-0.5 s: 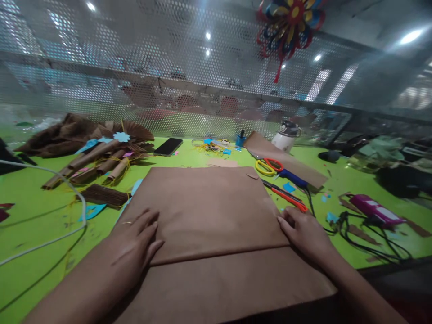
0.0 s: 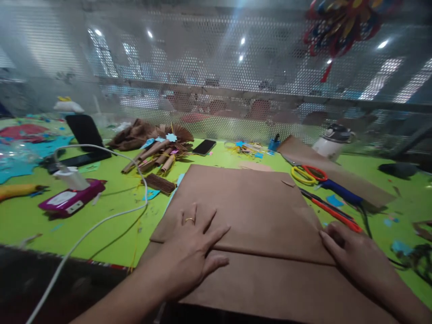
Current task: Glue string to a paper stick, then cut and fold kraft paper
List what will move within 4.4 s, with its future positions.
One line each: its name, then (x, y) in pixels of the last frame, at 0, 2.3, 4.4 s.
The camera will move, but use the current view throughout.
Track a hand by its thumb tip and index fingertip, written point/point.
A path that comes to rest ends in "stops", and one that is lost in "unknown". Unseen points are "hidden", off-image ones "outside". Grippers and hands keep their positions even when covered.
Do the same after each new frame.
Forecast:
large kraft paper sheet: (240, 212) (248, 219) (247, 216)
right hand: (320, 234)/(327, 241) (285, 291)/(273, 252) (322, 297)/(309, 260)

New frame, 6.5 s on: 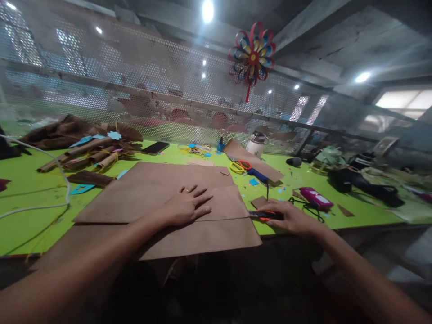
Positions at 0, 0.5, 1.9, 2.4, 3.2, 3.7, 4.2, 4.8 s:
orange and black utility knife: (265, 216) (270, 220) (254, 222) (250, 226) (236, 225) (226, 228) (235, 227) (249, 239)
large kraft paper sheet: (169, 193) (173, 193) hidden (170, 193) (171, 192) (170, 194) (175, 197) (181, 202)
right hand: (267, 221)/(258, 214) (275, 225)/(264, 216) (258, 227)/(248, 220) (255, 229)/(246, 223) (241, 229)/(233, 221) (231, 232)/(225, 225) (241, 230)/(234, 224) (254, 241)/(242, 232)

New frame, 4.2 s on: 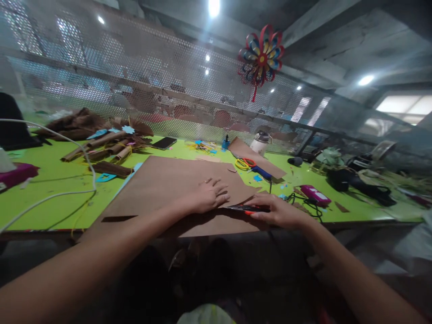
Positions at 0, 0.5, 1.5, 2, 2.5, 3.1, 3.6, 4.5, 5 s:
orange and black utility knife: (248, 210) (258, 220) (248, 222) (234, 222) (224, 225) (216, 228) (224, 228) (228, 228) (226, 231)
large kraft paper sheet: (188, 187) (195, 191) (197, 192) (195, 192) (195, 193) (192, 192) (195, 193) (203, 195) (204, 194)
right hand: (251, 215)/(243, 211) (261, 226)/(250, 219) (253, 227)/(243, 222) (236, 228)/(228, 221) (227, 231)/(220, 224) (219, 233)/(212, 226) (228, 235)/(219, 227) (232, 234)/(222, 225) (231, 236)/(223, 229)

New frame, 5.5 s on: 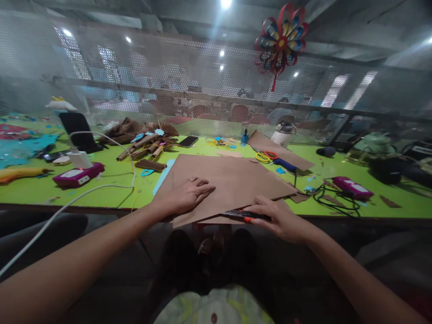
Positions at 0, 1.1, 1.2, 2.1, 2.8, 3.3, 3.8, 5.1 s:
orange and black utility knife: (246, 217) (242, 218) (236, 219) (220, 224) (216, 226) (215, 226) (217, 228) (212, 226)
left hand: (209, 194)/(215, 189) (209, 193)/(214, 187) (209, 194)/(214, 187) (209, 195)/(215, 187) (209, 194)/(214, 186) (208, 194)/(213, 187) (192, 202)/(195, 196) (193, 203)/(197, 188)
right hand: (252, 220)/(242, 215) (247, 223)/(237, 217) (242, 224)/(233, 218) (224, 231)/(216, 226) (221, 233)/(213, 228) (219, 233)/(211, 228) (224, 235)/(214, 228) (217, 232)/(205, 225)

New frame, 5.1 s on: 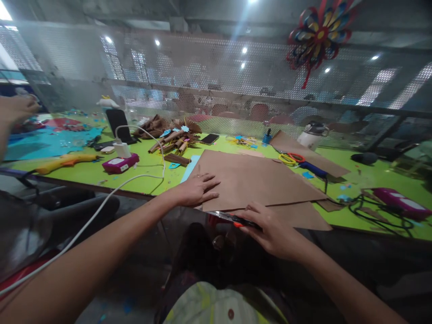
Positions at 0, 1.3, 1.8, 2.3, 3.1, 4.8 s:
orange and black utility knife: (236, 221) hidden (260, 159) (269, 160) stops
large kraft paper sheet: (251, 180) (239, 185) stops
kraft paper strip: hidden (246, 179) (242, 169) (270, 143) (303, 147) (316, 148)
left hand: (216, 196)/(220, 183) (204, 167)/(206, 165) unknown

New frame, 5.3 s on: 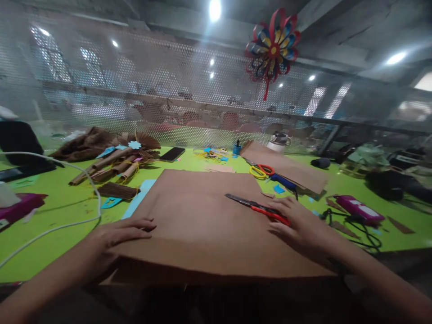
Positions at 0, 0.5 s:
orange and black utility knife: (260, 209) (279, 189)
right hand: (275, 227)/(266, 214) (287, 194)/(282, 191)

